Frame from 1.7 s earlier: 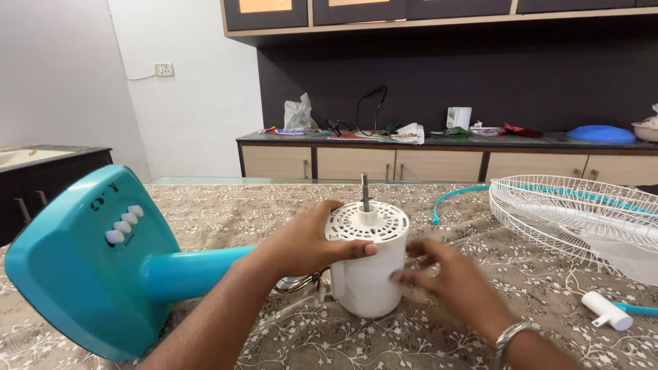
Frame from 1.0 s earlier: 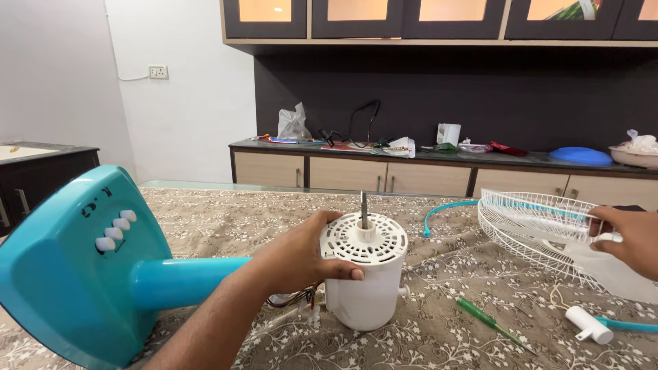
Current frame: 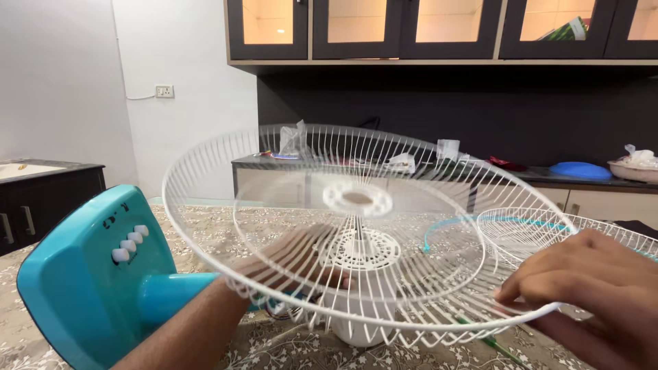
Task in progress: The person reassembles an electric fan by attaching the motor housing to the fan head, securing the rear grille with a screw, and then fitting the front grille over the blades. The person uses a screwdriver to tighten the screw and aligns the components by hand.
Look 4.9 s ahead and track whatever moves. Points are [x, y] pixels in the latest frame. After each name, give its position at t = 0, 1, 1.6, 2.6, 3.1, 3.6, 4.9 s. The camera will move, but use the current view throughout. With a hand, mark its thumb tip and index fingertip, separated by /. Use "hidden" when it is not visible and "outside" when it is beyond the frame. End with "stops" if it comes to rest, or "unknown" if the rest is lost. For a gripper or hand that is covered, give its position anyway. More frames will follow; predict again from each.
teal fan body with white motor: [180, 294] [183, 291] [183, 291] [199, 284] [180, 299] [168, 296] [172, 298]
white wire rear grille: [358, 221] [360, 247] [357, 244] [354, 239] [363, 258] stops
translucent white fan blades: [602, 274] [602, 274] [602, 274] [602, 274] [602, 274] [602, 274] [612, 260]
left hand: [318, 271]/[311, 228] [219, 209]/[228, 209] [228, 217]/[219, 191] [360, 206]/[352, 211] [374, 230]/[363, 237] [366, 225]/[357, 232] [368, 227]/[360, 229]
right hand: [516, 317]/[518, 303] [538, 292]/[538, 281] [549, 292]/[513, 224] [506, 221]/[495, 209] [511, 225]/[496, 218] [550, 256]/[547, 266] [585, 278]/[599, 273]

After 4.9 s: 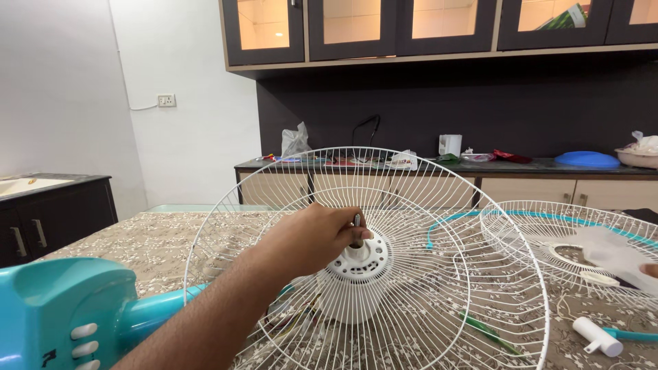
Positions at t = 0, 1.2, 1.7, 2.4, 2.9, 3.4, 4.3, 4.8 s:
teal fan body with white motor: [168, 310] [156, 306] stops
white plastic lock nut: [598, 277] [563, 202] [376, 195] [355, 239] stops
translucent white fan blades: [619, 254] [605, 246] stops
left hand: [365, 230]/[358, 232] [365, 272]/[359, 238] [364, 274]/[354, 233] [362, 269]/[355, 224] [357, 257]/[353, 224] [363, 261]/[353, 222] [364, 264]/[345, 225] [368, 255]/[351, 223]
right hand: [594, 273]/[609, 267] [569, 191]/[568, 192] [385, 177]/[371, 185] [356, 224]/[352, 218] stops

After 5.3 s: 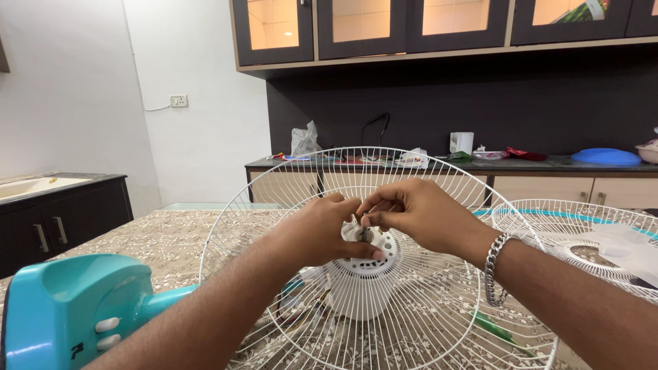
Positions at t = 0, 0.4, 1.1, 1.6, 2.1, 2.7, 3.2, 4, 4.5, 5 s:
teal fan body with white motor: [167, 301] [149, 300] [144, 296] [155, 299] [155, 300] [164, 299] stops
left hand: [384, 260]/[363, 221] [369, 259]/[361, 218] [368, 259]/[365, 226] [363, 263]/[363, 225] [361, 302]/[363, 227] [368, 290]/[357, 221] stops
right hand: [369, 220]/[365, 218] [370, 219]/[364, 217] [369, 217]/[364, 213] [369, 219]/[363, 217] [375, 261]/[371, 220] [378, 262]/[397, 240] [375, 253]/[396, 239] [370, 249]/[392, 232] [368, 265]/[369, 217] [363, 270]/[360, 219]

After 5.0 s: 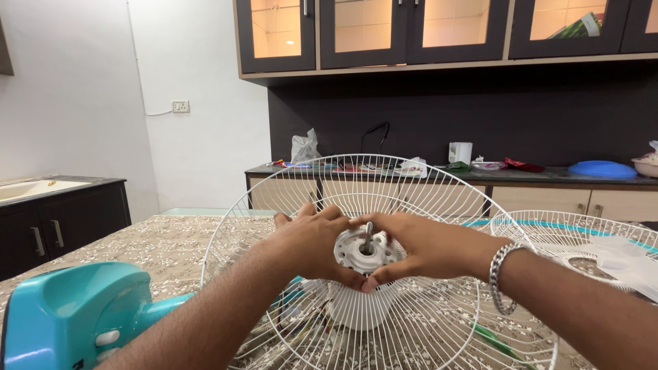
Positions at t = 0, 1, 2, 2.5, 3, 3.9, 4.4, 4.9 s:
right hand: [363, 281]/[361, 229] [374, 279]/[388, 246] [372, 274]/[361, 239] [366, 272]/[374, 247] [373, 276]/[383, 245] [377, 280]/[370, 243] [365, 278]/[361, 244] [391, 262]/[355, 249]

